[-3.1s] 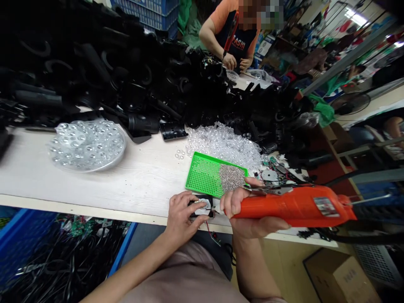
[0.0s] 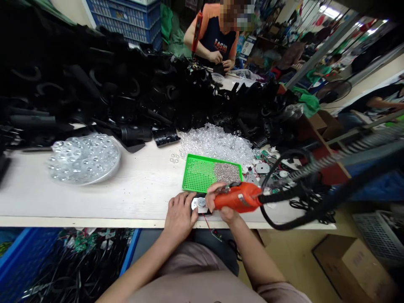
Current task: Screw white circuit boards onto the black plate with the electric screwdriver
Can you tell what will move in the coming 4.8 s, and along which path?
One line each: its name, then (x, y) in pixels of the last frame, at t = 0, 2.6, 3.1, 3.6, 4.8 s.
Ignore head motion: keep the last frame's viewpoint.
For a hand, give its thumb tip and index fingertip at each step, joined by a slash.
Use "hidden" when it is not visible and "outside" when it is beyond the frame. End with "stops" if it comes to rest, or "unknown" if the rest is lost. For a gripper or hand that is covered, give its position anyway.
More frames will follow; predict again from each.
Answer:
orange electric screwdriver: (239, 199) (210, 104) stops
clear plastic lens: hidden hidden hidden (255, 167) (201, 205)
right hand: (227, 206)/(205, 186) (198, 215)/(197, 224) (226, 126)/(228, 128) (260, 159)/(250, 160) (200, 218)/(200, 205)

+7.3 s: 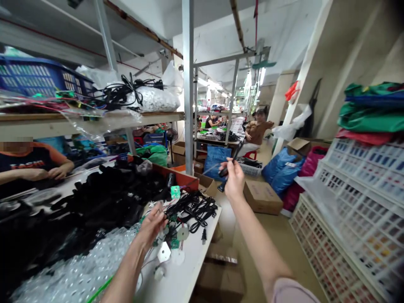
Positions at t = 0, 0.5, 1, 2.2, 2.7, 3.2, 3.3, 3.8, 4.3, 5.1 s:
white circuit board with black power cord: (158, 210) (160, 231) outside outside outside outside outside outside outside outside
left hand: (165, 213)/(163, 202) (147, 235)/(149, 244) outside outside outside outside outside outside outside outside
right hand: (230, 161)/(227, 159) (230, 272)/(228, 268) outside outside outside outside outside outside outside outside

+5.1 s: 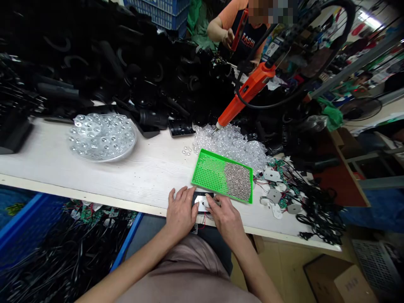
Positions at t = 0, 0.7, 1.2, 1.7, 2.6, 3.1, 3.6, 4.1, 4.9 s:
orange electric screwdriver: (246, 93) (246, 93) (246, 93) (248, 100) (267, 172) (260, 175) (261, 175) (261, 174) (269, 189)
left hand: (195, 202)/(197, 188) (191, 200)/(195, 186) (191, 200)/(196, 186) (203, 204)/(206, 193) stops
right hand: (212, 207)/(207, 196) (207, 205)/(197, 196) (211, 200)/(210, 186) (227, 117)/(243, 103) (258, 181)/(243, 160) (247, 183)/(236, 168) (250, 182)/(240, 167) (252, 181)/(240, 167) (262, 204)/(237, 172)

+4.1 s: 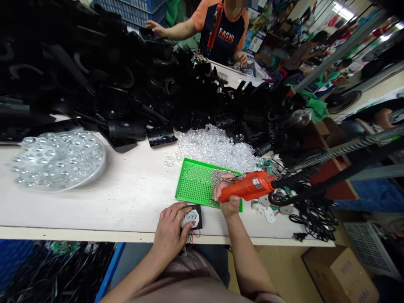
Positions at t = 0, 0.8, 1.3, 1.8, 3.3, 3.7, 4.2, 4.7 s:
orange electric screwdriver: (246, 187) (254, 208) (246, 210) (241, 219) (242, 193) (289, 202) (231, 210) (235, 228)
left hand: (190, 220)/(191, 210) (191, 220)/(191, 211) (190, 221)/(191, 211) (190, 221)/(192, 211) (190, 219)/(183, 204) (191, 222)/(183, 205) stops
right hand: (236, 199)/(224, 180) (244, 236)/(218, 191) (231, 231)/(211, 194) (231, 230)/(207, 202) (228, 207)/(218, 184) (267, 222)/(233, 177) (206, 240)/(190, 204) (217, 247)/(193, 210)

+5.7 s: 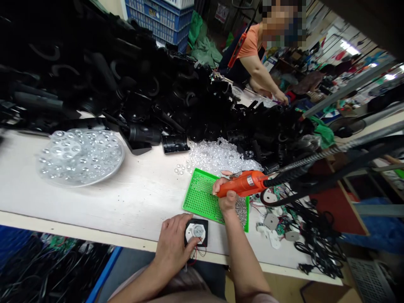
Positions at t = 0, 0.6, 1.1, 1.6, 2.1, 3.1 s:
orange electric screwdriver: (242, 184) (242, 237) (237, 242) (235, 258) (253, 184) (273, 239)
right hand: (231, 191)/(223, 171) (233, 264)/(209, 212) (226, 269)/(204, 218) (225, 277)/(196, 230) (245, 193)/(231, 171) (269, 261)/(235, 210)

